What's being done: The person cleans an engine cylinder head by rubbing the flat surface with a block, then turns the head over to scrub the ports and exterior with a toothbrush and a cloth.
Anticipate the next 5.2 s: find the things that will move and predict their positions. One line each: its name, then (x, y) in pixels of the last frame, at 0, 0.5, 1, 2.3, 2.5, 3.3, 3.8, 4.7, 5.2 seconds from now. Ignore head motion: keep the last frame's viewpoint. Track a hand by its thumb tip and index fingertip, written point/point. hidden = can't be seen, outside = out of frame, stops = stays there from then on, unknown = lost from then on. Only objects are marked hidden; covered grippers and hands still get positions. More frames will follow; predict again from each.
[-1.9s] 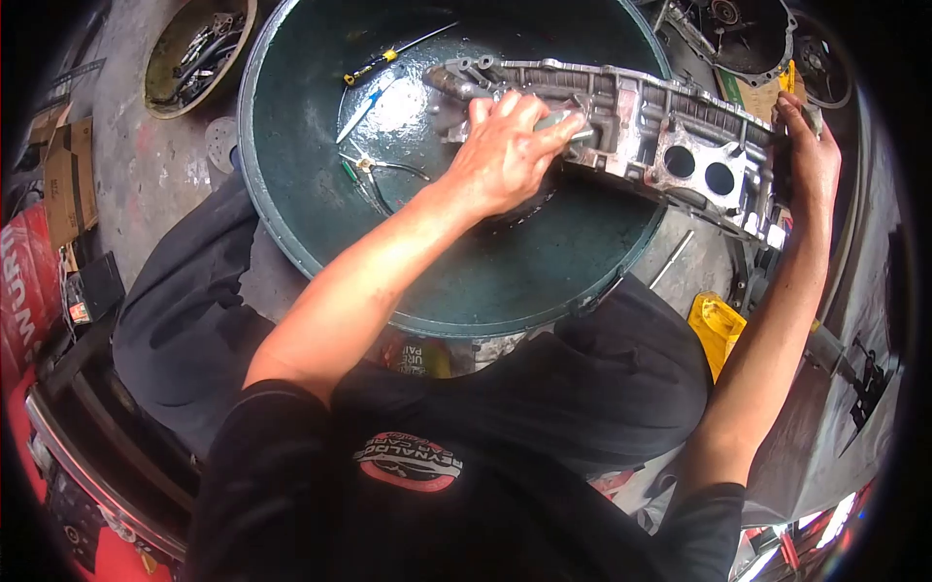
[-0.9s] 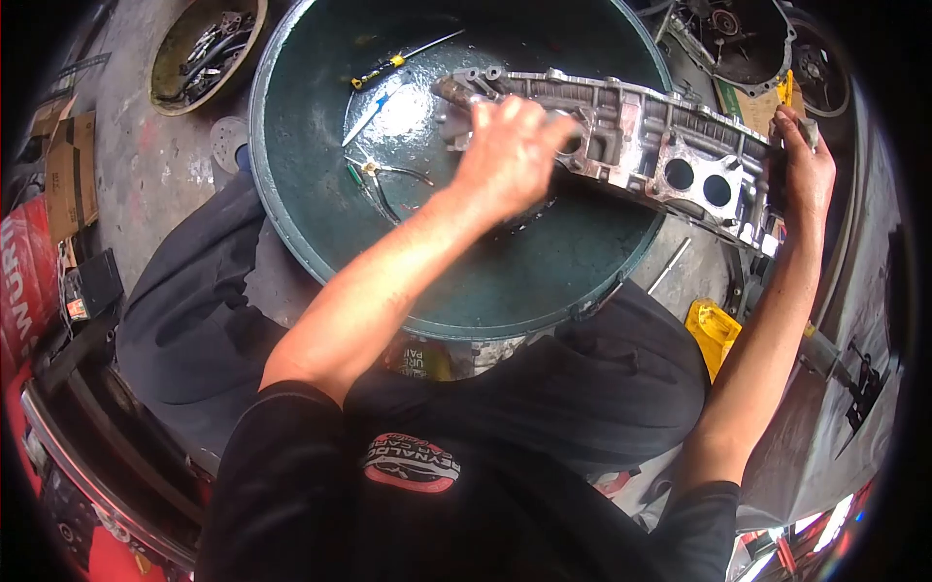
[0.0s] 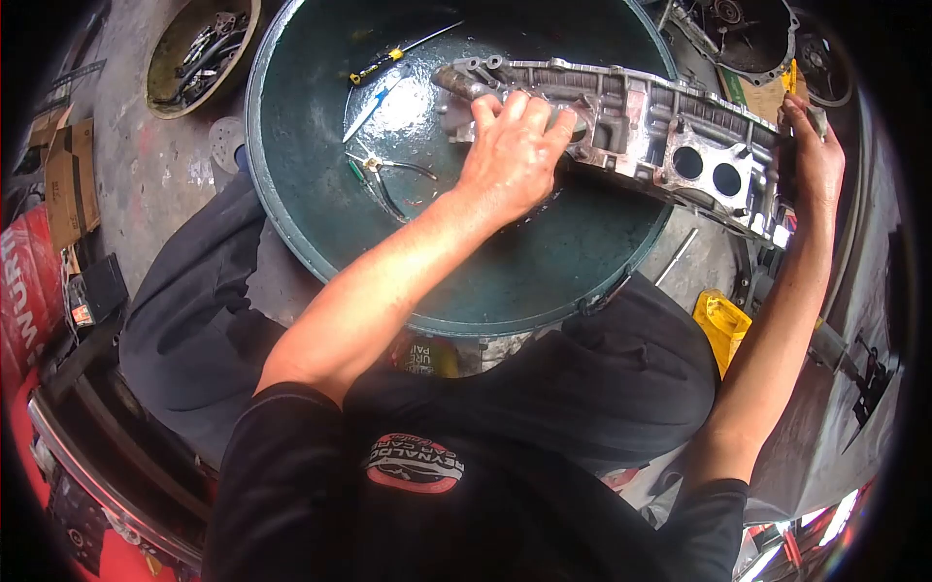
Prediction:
small grey sanding block: (565, 121) (552, 117) (574, 126) (567, 116) (564, 101) (551, 95) (516, 149) (569, 129) (572, 128)
left hand: (537, 140)/(569, 113) (534, 134)/(565, 112) (560, 160)/(589, 130) (552, 149)/(580, 123) (553, 142)/(588, 118) (544, 130)/(572, 109) (517, 181)/(532, 149) (541, 163)/(572, 140) (547, 160)/(586, 138)

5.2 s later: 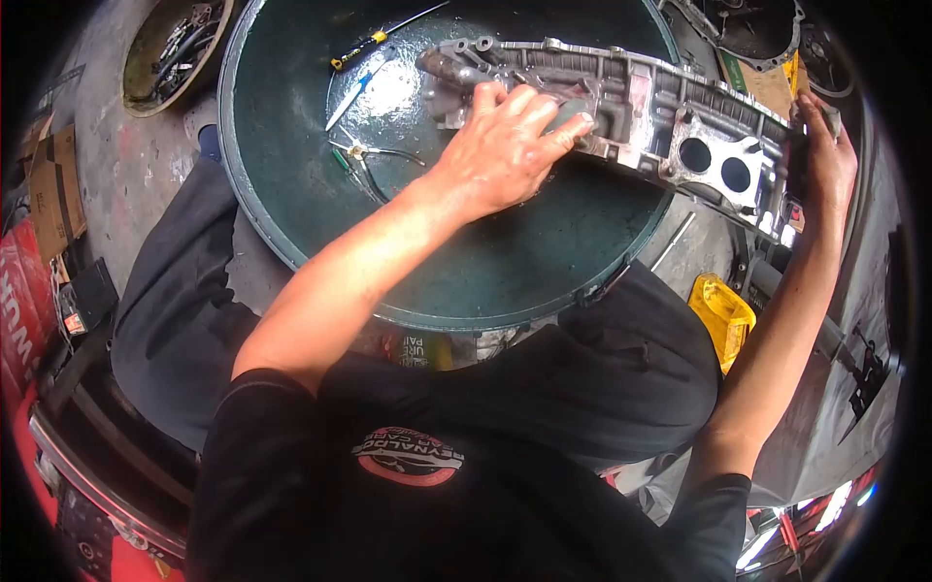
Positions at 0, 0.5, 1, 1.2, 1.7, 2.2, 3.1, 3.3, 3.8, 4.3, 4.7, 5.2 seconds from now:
aluminium engine cylinder head: (639, 121) (640, 117) (634, 118) (634, 121) (627, 125) (644, 136) (642, 136) (639, 137) (641, 140) (639, 135) (637, 132) (626, 123)
small grey sanding block: (571, 115) (581, 106) (519, 141) (540, 101) (565, 132) (586, 128) (535, 123) (579, 130) (565, 160) (574, 130) (566, 125) (541, 175)
left hand: (544, 149)/(587, 126) (542, 139)/(585, 116) (511, 157)/(526, 128) (545, 124)/(530, 100) (568, 137)/(548, 133) (582, 135)/(549, 138) (549, 129)/(528, 125) (579, 133)/(552, 141) (576, 143)/(546, 157) (581, 129)/(549, 142) (573, 120)/(548, 138) (543, 171)/(519, 186)
right hand: (802, 97)/(800, 96) (803, 95)/(799, 96) (803, 90)/(800, 93) (803, 96)/(801, 94) (802, 102)/(800, 95) (815, 121)/(807, 119) (816, 117)/(811, 114) (816, 117)/(813, 116) (817, 120)/(812, 117) (816, 117)/(813, 115) (815, 111)/(812, 111) (802, 96)/(799, 88)

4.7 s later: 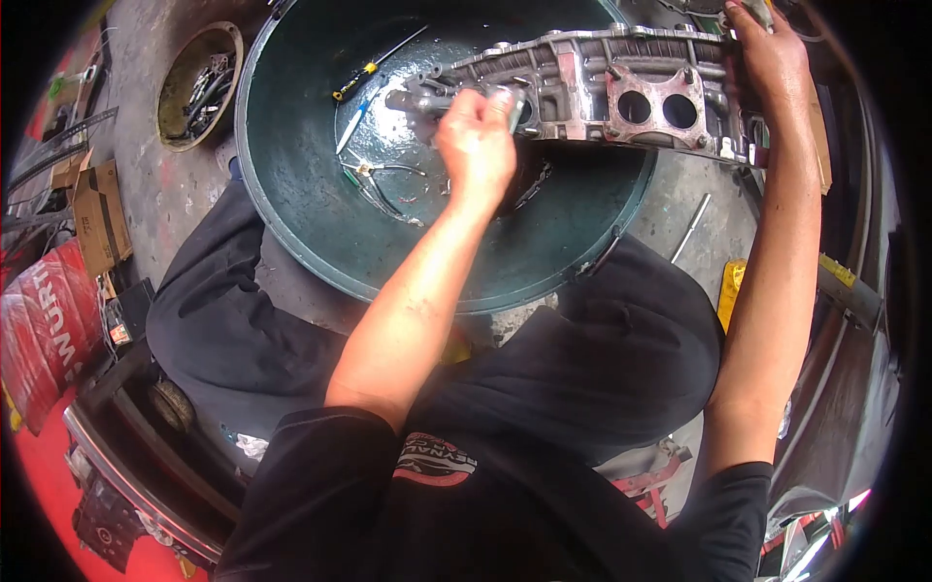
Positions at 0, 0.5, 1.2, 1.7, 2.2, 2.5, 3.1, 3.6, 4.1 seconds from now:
aluminium engine cylinder head: (574, 93) (579, 94) (580, 95) (576, 88) (576, 87) (579, 88) (593, 84) (605, 82) (601, 80)
small grey sanding block: (508, 105) (496, 153) (521, 140) (512, 133) (558, 132) (542, 112) (490, 176) (550, 120) (471, 147)
left hand: (512, 98)/(496, 120) (495, 149)/(479, 168) (504, 130)/(509, 154) (529, 151)/(511, 155) (553, 162)/(544, 120) (552, 148)/(532, 110) (495, 203)/(489, 176) (537, 161)/(538, 115) (468, 168)/(460, 150)
right hand: (734, 5)/(736, 9) (730, 5)/(733, 3) (728, 1)/outside outside outside outside outside stops

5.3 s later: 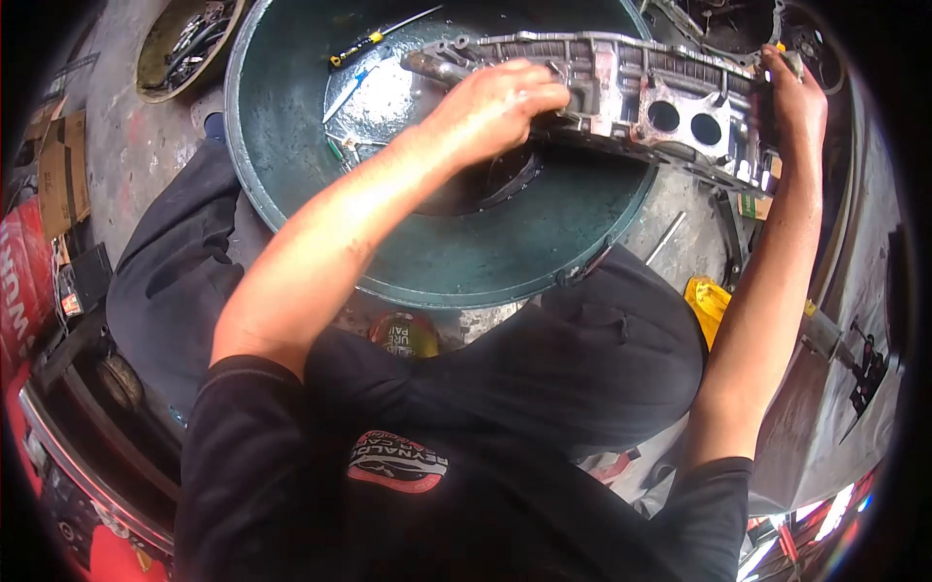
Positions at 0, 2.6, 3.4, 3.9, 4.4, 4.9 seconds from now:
small grey sanding block: (555, 79) hidden (550, 127) (585, 121) (580, 106) (576, 106)

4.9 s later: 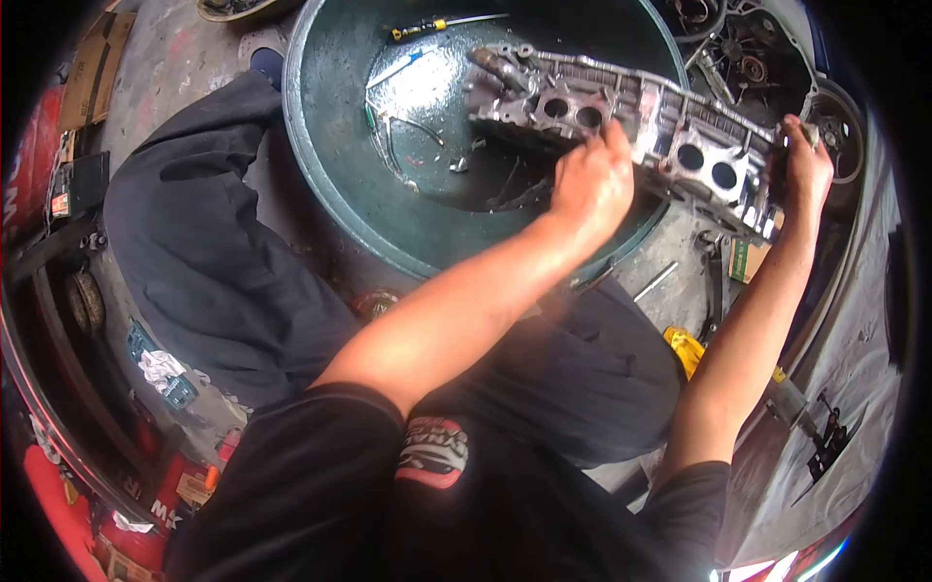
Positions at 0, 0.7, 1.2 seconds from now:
small grey sanding block: (617, 131) (597, 145) (604, 166)
left hand: (614, 164)/(609, 137) (568, 162)/(582, 133) (575, 168)/(601, 153)

